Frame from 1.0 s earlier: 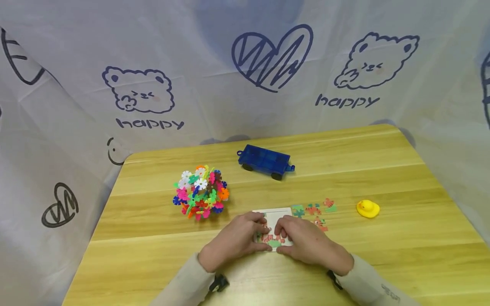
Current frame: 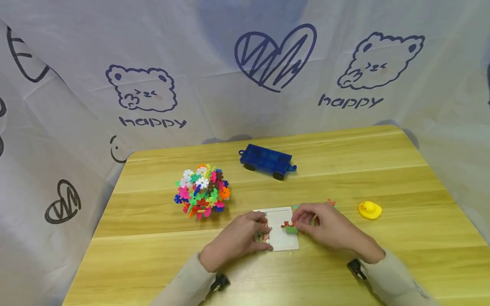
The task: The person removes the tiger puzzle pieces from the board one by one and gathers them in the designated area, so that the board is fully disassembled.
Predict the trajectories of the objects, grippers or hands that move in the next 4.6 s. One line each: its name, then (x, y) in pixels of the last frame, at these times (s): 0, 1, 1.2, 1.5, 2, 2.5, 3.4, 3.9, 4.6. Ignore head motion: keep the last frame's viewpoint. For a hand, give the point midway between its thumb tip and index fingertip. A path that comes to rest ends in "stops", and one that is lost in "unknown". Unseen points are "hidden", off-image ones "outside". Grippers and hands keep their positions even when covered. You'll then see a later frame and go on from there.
green and orange tiger puzzle edge piece: (289, 228) (338, 222) stops
right hand: (291, 222) (332, 214) (334, 214) (334, 213) (332, 209) (311, 211) (263, 213) stops

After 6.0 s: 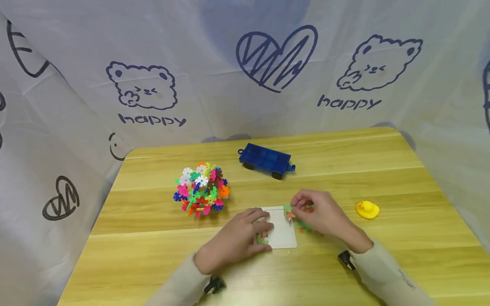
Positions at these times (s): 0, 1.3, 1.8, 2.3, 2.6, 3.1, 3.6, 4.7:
green and orange tiger puzzle corner piece: (289, 212) (339, 230) (312, 247) (306, 244) (305, 243) hidden hidden hidden
right hand: (288, 207) (334, 224) (308, 239) (304, 239) (301, 241) (280, 236) (264, 227) (265, 223)

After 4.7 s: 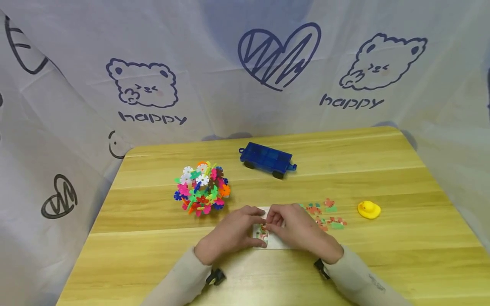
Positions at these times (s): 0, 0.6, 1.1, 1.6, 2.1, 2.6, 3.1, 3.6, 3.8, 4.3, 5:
orange and white tiger puzzle piece: (263, 228) (311, 227) (328, 239) stops
right hand: (266, 222) (308, 221) (325, 232) (324, 235) (322, 242) (328, 243) (325, 241) (307, 239) (289, 242) (267, 234) (263, 234)

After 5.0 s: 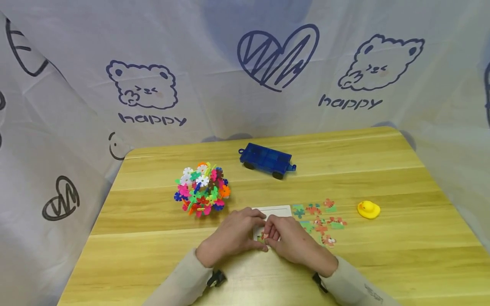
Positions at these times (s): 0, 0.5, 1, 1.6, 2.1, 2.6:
mostly green tiger puzzle corner piece: (262, 236) (279, 232) (321, 228) (344, 237) (346, 242) (345, 243)
right hand: (263, 234) (275, 225) (314, 220) (337, 227) (339, 233) (337, 241)

